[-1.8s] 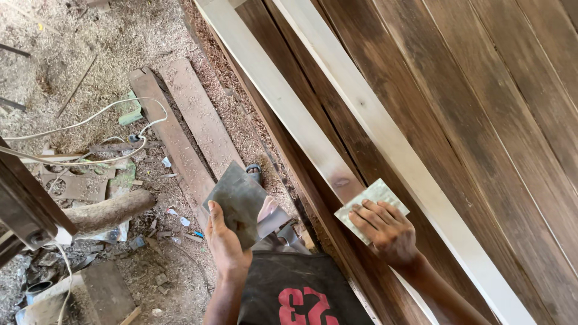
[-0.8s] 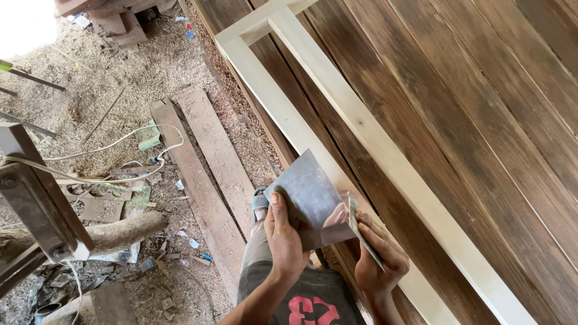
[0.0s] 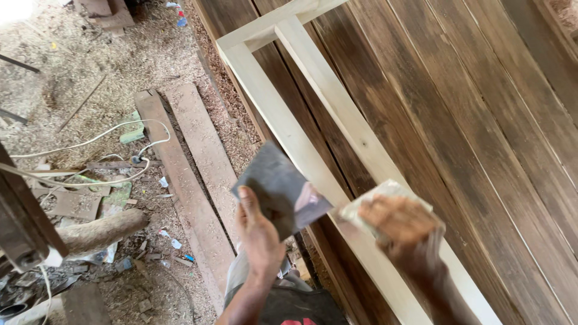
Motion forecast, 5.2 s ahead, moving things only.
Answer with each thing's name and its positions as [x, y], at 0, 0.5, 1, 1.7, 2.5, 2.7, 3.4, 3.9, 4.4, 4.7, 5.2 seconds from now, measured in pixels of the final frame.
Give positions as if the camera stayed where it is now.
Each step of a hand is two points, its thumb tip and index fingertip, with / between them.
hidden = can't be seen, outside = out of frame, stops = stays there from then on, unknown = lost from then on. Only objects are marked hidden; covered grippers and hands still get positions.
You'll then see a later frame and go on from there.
metal scraper with pink putty lump: [280, 190] [258, 184] [276, 188] [399, 282] outside outside outside outside [511, 319] [507, 311] [495, 293]
smaller metal scraper blade: [387, 209] [381, 154] [412, 205] outside outside outside outside outside outside outside outside
left hand: [244, 192]/[267, 189] [227, 181]/[238, 187] [245, 185]/[261, 181] [392, 247]/[398, 260] outside outside outside [540, 316]/[524, 313] [520, 300]/[505, 297] [517, 292]/[499, 288] [500, 273]/[488, 272]
right hand: [374, 209]/[364, 206] [372, 164]/[365, 150] [415, 206]/[405, 198] outside outside outside outside outside outside outside outside

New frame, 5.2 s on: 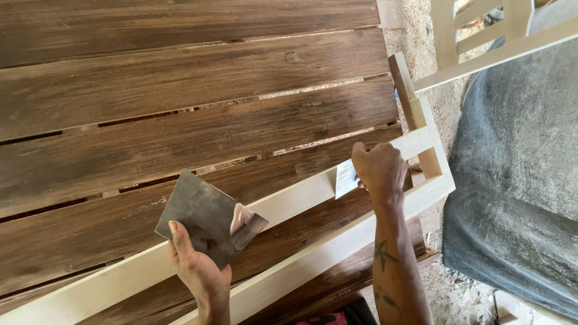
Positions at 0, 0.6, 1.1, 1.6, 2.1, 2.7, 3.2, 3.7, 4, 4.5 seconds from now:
metal scraper with pink putty lump: [210, 219] [208, 219] [211, 233] [236, 249] [233, 254] [237, 248] [231, 245] [169, 266] [222, 274] [235, 276]
smaller metal scraper blade: [350, 176] [338, 177] [435, 190] [369, 204] [365, 194] [369, 185] [360, 185] [303, 244] [360, 238] [376, 185]
left hand: [171, 225]/[186, 211] [168, 226]/[181, 210] [172, 239]/[185, 218] [200, 254]/[213, 235] [198, 260]/[211, 239] [202, 252]/[214, 233] [194, 248]/[207, 229] [133, 284]/[146, 256] [185, 291]/[194, 260] [199, 288]/[211, 262]
right hand: [364, 147]/[362, 170] [342, 145]/[349, 161] [446, 187]/[449, 179] [381, 205]/[381, 205] [374, 194]/[373, 194] [381, 182]/[375, 178] [370, 186]/[366, 181] [325, 241]/[318, 230] [370, 247]/[369, 232] [389, 192]/[378, 185]

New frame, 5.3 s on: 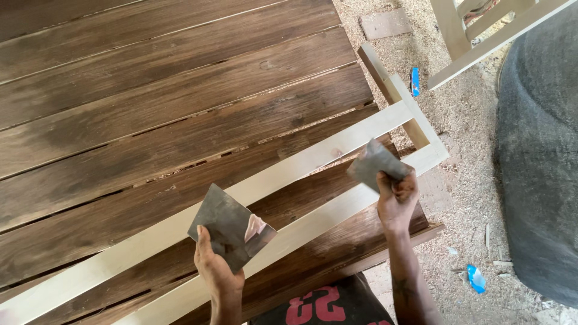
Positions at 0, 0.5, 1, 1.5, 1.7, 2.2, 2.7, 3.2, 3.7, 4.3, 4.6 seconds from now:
metal scraper with pink putty lump: [229, 227] [231, 227] [226, 220] [217, 220] [218, 221] [216, 225] [217, 224] [214, 220] [207, 226] [211, 245] [206, 239]
smaller metal scraper blade: [378, 168] [344, 176] [345, 162] [338, 154] [340, 151] [335, 150] [333, 146] [330, 136] [397, 153] [354, 166] [352, 168]
left hand: [197, 229]/[213, 217] [198, 228]/[214, 216] [193, 220]/[211, 212] [184, 218]/[204, 210] [184, 220]/[207, 213] [186, 223]/[211, 215] [187, 222]/[211, 216] [181, 217]/[207, 214] [172, 223]/[196, 209] [176, 247]/[194, 235] [172, 240]/[190, 228]
right hand: [381, 173]/[386, 174] [350, 178]/[358, 173] [349, 159]/[356, 155] [338, 144]/[340, 149] [339, 138]/[344, 145] [331, 132]/[350, 137] [327, 127]/[343, 136] [330, 112]/[340, 120] [403, 166]/[413, 158] [361, 173]/[369, 165] [359, 173]/[365, 164]

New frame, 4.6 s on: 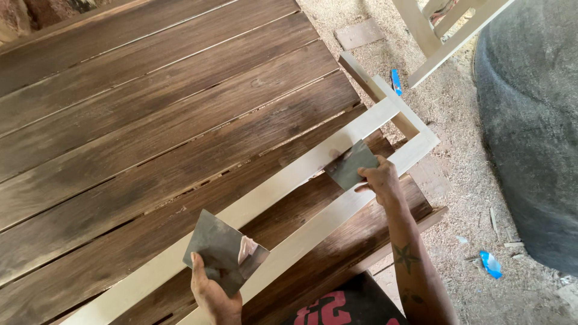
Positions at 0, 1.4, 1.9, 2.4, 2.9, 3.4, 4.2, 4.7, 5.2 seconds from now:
metal scraper with pink putty lump: [224, 252] [232, 247] [235, 248] [229, 243] [234, 247] [240, 238] [248, 222] [271, 202] [211, 192]
smaller metal scraper blade: [351, 165] [338, 174] [334, 179] [375, 151] [325, 151] [317, 179] [336, 205] [341, 217] [362, 177]
left hand: [191, 257]/[206, 244] [199, 250]/[215, 238] [203, 251]/[219, 238] [196, 250]/[214, 236] [202, 253]/[219, 239] [208, 243]/[224, 229] [215, 236]/[229, 222] [248, 211]/[267, 213] [182, 205]/[182, 195]
right hand: [359, 169]/[363, 160] [345, 180]/[349, 169] [340, 183]/[344, 171] [381, 160]/[388, 153] [332, 154]/[334, 154] [323, 179]/[319, 173] [353, 220]/[336, 213] [338, 241]/[326, 233] [367, 183]/[367, 181]

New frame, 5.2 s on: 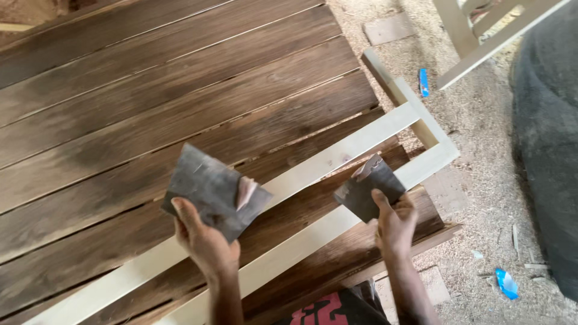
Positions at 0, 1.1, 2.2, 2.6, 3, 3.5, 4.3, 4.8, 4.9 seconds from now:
metal scraper with pink putty lump: [214, 191] [246, 187] stops
smaller metal scraper blade: [370, 189] [357, 174] [339, 155] [334, 152] [333, 141] [430, 156] [362, 178] stops
left hand: [183, 203]/[186, 191] [220, 188]/[232, 182] [231, 192]/[247, 197] [230, 191]/[247, 191] [230, 191]/[247, 194] [228, 187]/[235, 180] stops
right hand: [375, 196]/[375, 194] [364, 170]/[373, 165] [342, 124]/[354, 142] [334, 120]/[348, 141] [346, 119]/[348, 131] [441, 175]/[470, 148] [381, 178]/[376, 174] stops

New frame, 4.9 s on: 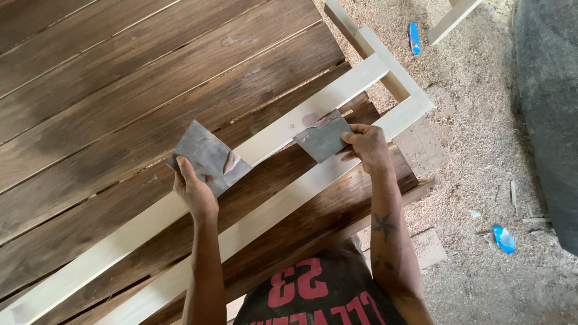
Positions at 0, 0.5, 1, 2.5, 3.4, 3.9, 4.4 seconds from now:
metal scraper with pink putty lump: [207, 159] [207, 159] [241, 198] [434, 192] [442, 233] [477, 239] [484, 227]
smaller metal scraper blade: [323, 136] [384, 115] [396, 195] [537, 203] [443, 88] [432, 89] [453, 78]
left hand: [179, 160]/[191, 153] [179, 160]/[192, 152] [206, 197]/[220, 185] [416, 205]/[431, 207] [450, 261]/[431, 244] [491, 268]/[469, 252] [498, 256]/[473, 240]
right hand: [345, 134]/[343, 129] [413, 119]/[410, 115] [414, 186]/[401, 188] [520, 233]/[519, 221] [457, 95]/[450, 101] [448, 96]/[444, 103] [460, 85]/[457, 91]

